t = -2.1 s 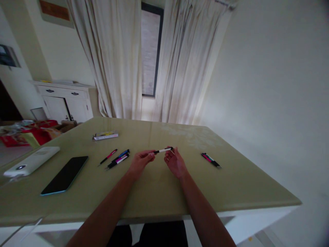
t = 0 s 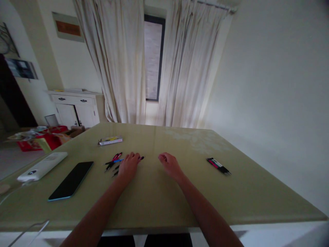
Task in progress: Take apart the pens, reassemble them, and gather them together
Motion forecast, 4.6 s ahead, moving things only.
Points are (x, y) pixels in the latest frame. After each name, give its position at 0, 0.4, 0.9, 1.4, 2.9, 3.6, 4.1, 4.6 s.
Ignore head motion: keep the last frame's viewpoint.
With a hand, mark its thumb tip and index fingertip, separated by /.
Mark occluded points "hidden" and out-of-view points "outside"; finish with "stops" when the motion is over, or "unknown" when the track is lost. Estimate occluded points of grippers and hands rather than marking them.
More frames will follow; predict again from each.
bunch of pink and teal pens: (217, 166) (217, 166) (217, 166) (221, 170) (200, 163) (201, 169) stops
magenta pen (barrel): (139, 159) (160, 160) (159, 159) (160, 162) (160, 164) (159, 159) stops
left hand: (140, 160)/(140, 160) (155, 165)/(156, 165) (154, 165)/(154, 164) (155, 166)/(155, 166) (155, 164)/(155, 169) (153, 163)/(155, 159) (154, 163)/(155, 161) (154, 163)/(154, 163)
right hand: (159, 156)/(158, 158) (167, 155)/(166, 155) (163, 157)/(164, 150) (198, 155)/(204, 149) (195, 161)/(197, 155) (164, 156)/(167, 156) (168, 154)/(169, 155) (164, 155)/(165, 156)

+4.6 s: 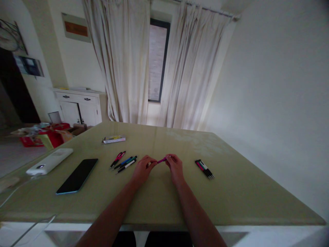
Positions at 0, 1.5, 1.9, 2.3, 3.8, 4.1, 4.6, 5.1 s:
left hand: (157, 162)/(157, 163) (158, 163)/(157, 164) (155, 160)/(153, 169) (155, 160)/(152, 168) (156, 161)/(153, 167) (156, 160)/(153, 169) (155, 161)/(156, 160) (153, 160)/(156, 156)

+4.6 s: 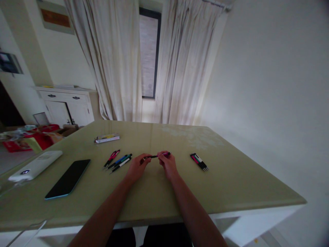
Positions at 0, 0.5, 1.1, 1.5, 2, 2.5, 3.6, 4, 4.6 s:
magenta pen (barrel): (162, 154) (161, 154) (168, 153) (171, 153) (169, 153) (176, 153) (167, 154) (170, 153) (169, 153)
black pen grip section: hidden hidden (146, 155) (145, 156) (140, 156) (143, 159) (141, 160) (140, 162) (134, 163)
thin ink refill: hidden hidden (156, 154) (158, 154) (156, 156) (163, 156) (153, 160) (149, 161) (138, 163)
left hand: (151, 158)/(152, 157) (148, 157)/(151, 153) (147, 155)/(147, 152) (150, 157)/(148, 155) (144, 155)/(145, 154) (149, 158)/(148, 160) (149, 157)/(149, 159) (149, 161)/(146, 166) (140, 161)/(134, 163)
right hand: (159, 153)/(159, 154) (160, 151)/(157, 153) (163, 150)/(161, 152) (166, 149)/(166, 152) (164, 150)/(164, 153) (171, 149)/(170, 154) (162, 150)/(161, 156) stops

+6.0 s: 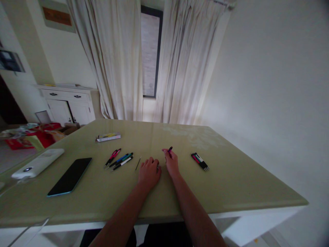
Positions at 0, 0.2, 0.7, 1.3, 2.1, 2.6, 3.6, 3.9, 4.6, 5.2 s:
magenta pen (barrel): (169, 151) (167, 155) (166, 154) (166, 159) hidden hidden hidden hidden hidden (164, 162)
thin ink refill: (138, 164) (138, 164) (138, 164) (141, 164) (145, 163) hidden hidden hidden hidden (143, 165)
left hand: (159, 166)/(158, 165) (159, 167)/(158, 165) (160, 165)/(159, 162) (139, 161)/(140, 161) (145, 164)/(142, 167) (148, 166)/(145, 169) (143, 163)/(142, 163) (143, 163)/(143, 164) (143, 164)/(144, 163) (137, 159)/(139, 158)
right hand: (166, 150)/(162, 150) (166, 153)/(163, 147) (170, 150)/(170, 142) (163, 157)/(162, 156) (152, 163)/(156, 166) (155, 162)/(158, 165) (145, 169)/(148, 167) (145, 170)/(148, 168) (155, 158)/(156, 159) (172, 150)/(167, 153)

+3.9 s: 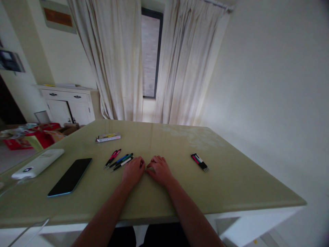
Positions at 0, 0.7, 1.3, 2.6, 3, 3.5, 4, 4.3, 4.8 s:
thin ink refill: hidden hidden (143, 166) (141, 161) (153, 159) (158, 155) (156, 156) stops
left hand: (143, 164)/(143, 164) (143, 164)/(144, 164) (137, 159)/(139, 159) (140, 160)/(140, 162) (152, 161)/(151, 159) (147, 164)/(150, 161) (149, 159)/(150, 159) (150, 160)/(151, 160) (151, 158)/(149, 152)
right hand: (145, 170)/(148, 168) (155, 158)/(156, 160) (172, 150)/(167, 154) (171, 150)/(167, 152) (157, 154)/(156, 158) (166, 150)/(165, 154) (165, 150)/(163, 153) (160, 153)/(158, 158) (160, 152)/(158, 158)

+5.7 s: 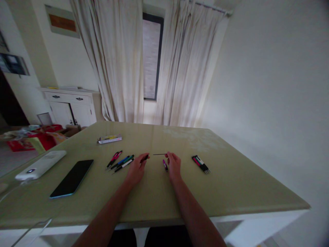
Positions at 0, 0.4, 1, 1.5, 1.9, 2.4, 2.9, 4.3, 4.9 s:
magenta pen (barrel): (165, 165) (165, 165) (164, 163) (163, 163) (160, 162) stops
black pen grip section: (145, 158) (145, 159) (149, 166) (145, 163) (147, 164) (148, 165) (147, 164) (151, 163) (148, 162)
thin ink refill: (160, 154) (158, 155) (154, 163) (149, 161) (152, 162) hidden hidden hidden hidden
left hand: (146, 161)/(149, 154) (147, 159)/(151, 156) (152, 164)/(156, 161) (146, 162)/(148, 161) (148, 163)/(150, 162) (152, 165)/(153, 165) (151, 163)/(151, 163) (152, 164)/(155, 164) (151, 158)/(151, 158)
right hand: (168, 151)/(165, 157) (167, 152)/(164, 156) (157, 157)/(156, 162) (161, 162)/(160, 162) (156, 161)/(154, 162) (154, 163)/(153, 161) (154, 161)/(154, 162) (155, 159)/(156, 165) (158, 156)/(158, 162)

